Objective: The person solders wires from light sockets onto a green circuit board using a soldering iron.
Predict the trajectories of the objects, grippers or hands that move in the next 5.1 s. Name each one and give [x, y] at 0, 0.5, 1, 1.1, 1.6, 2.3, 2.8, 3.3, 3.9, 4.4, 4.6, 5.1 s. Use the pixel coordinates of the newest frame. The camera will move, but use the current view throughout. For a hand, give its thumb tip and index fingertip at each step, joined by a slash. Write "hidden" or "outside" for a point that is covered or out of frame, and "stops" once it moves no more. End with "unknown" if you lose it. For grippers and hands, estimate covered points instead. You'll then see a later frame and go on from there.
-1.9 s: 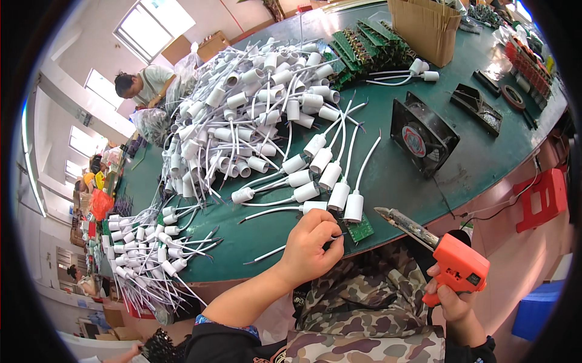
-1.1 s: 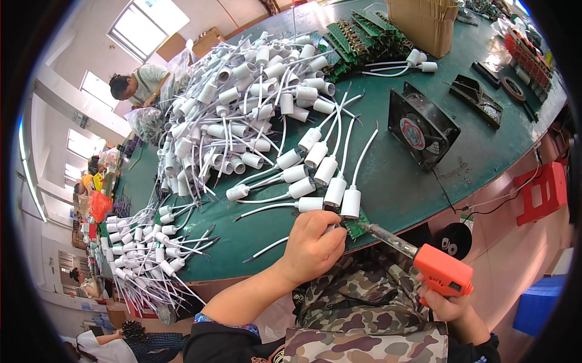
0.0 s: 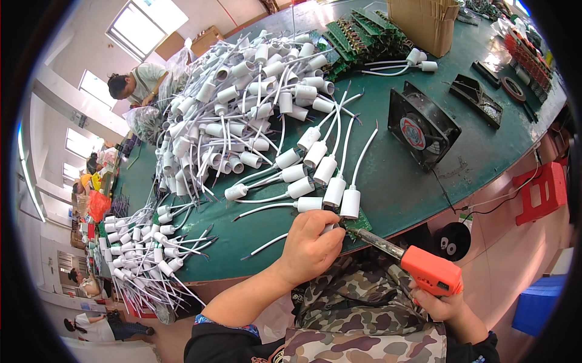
orange soldering gun: [429, 270] [430, 270] [445, 269] [444, 270] [444, 270] [439, 272] [429, 273] [429, 273] [442, 273] [451, 268] [455, 267] [463, 264]
right hand: [416, 297]/[415, 280] [416, 296]/[416, 280] [429, 293]/[427, 277] [428, 294]/[426, 277] [427, 295]/[428, 274] [423, 298]/[422, 277] [417, 298]/[416, 281] [416, 299]/[416, 284] [424, 297]/[423, 282] [433, 294]/[433, 274] [436, 293]/[437, 271] [444, 294]/[445, 262]

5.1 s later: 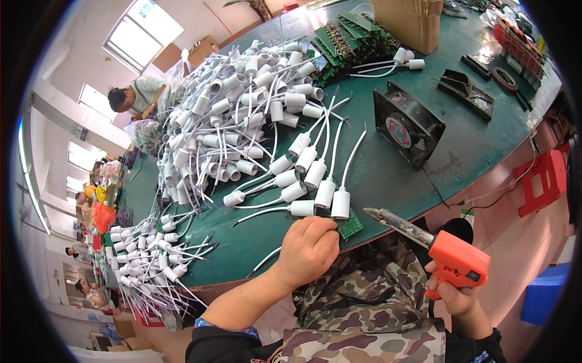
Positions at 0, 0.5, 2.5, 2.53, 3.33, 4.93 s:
orange soldering gun: [457, 259] [469, 233] [485, 185] [483, 186] [472, 183] hidden
green circuit board with white sockets attached: [310, 186] [306, 179] [100, 209] [103, 208] [93, 202] [138, 241]
pile of white sockets on green boards: [146, 256] [146, 256] [146, 256] [146, 256] [146, 256] [140, 268]
left hand: [332, 239]/[335, 236] [311, 226]/[315, 211] [104, 235]/[95, 237] [106, 235]/[96, 237] [96, 232]/[84, 236] [171, 249]/[159, 234]
right hand: [439, 289]/[439, 257] [457, 265]/[449, 236] [471, 216]/[477, 183] [471, 217]/[477, 184] [460, 209]/[459, 173] unknown

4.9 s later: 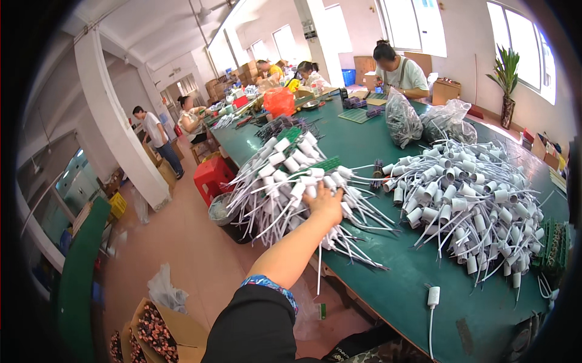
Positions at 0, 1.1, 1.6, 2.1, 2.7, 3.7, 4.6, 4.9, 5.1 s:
green circuit board with white sockets attached: [320, 172] [291, 156] [290, 153] stops
white light socket with wire: [434, 296] [434, 296] [434, 296] [434, 296] [435, 293] hidden hidden [503, 287] [503, 287]
pile of white sockets on green boards: [291, 186] [269, 164] [266, 159] [273, 161] stops
left hand: [334, 212]/[338, 190] [287, 194]/[298, 176] [281, 190]/[293, 172] [295, 189]/[297, 179] [436, 300]/[442, 279] [550, 268]/[556, 260] [525, 303]/[529, 299] outside/[448, 352] outside/[457, 359]

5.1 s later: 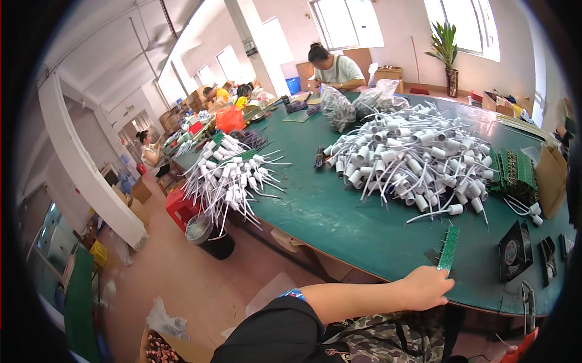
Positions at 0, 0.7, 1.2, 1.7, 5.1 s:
orange soldering gun: hidden [517, 336] [521, 329] [514, 316] hidden
white light socket with wire: [455, 210] [455, 210] [459, 208] [430, 217] [431, 220]
long green circuit board strip: [448, 249] [444, 263] stops
left hand: [442, 304]/[443, 287] [457, 251]/[459, 231] [458, 216]/[460, 212] [431, 240]/[435, 222] [443, 235]/[441, 232]
right hand: [497, 357]/[508, 341] [500, 351]/[512, 332] [500, 352]/[514, 329] [500, 335]/[513, 318] unknown

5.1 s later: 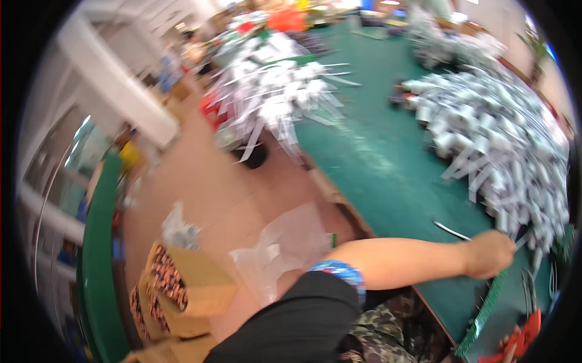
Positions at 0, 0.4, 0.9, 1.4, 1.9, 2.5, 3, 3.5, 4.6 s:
orange soldering gun: hidden hidden [511, 347] [505, 340] [504, 328] stops
white light socket with wire: [498, 247] [490, 206] [481, 228] [481, 255] stops
left hand: [496, 268]/[496, 262] [494, 221]/[500, 219] [485, 233]/[490, 233] [484, 260]/[491, 257] stops

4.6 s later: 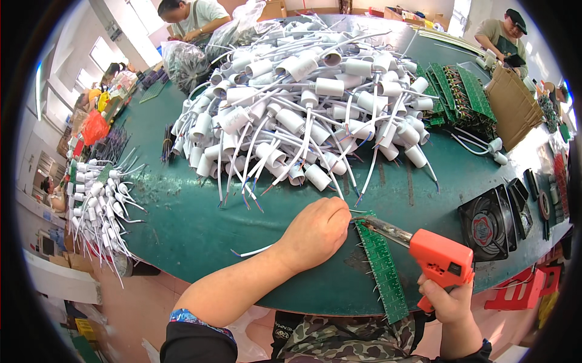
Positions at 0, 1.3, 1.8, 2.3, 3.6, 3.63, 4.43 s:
orange soldering gun: [440, 257] [446, 259] [439, 257] [436, 256] [454, 261] stops
right hand: [427, 285]/[430, 259] [430, 286]/[432, 256] [424, 285]/[426, 258] [423, 283]/[423, 260] [437, 287]/[443, 255] [436, 287]/[442, 255] [435, 288]/[442, 250]

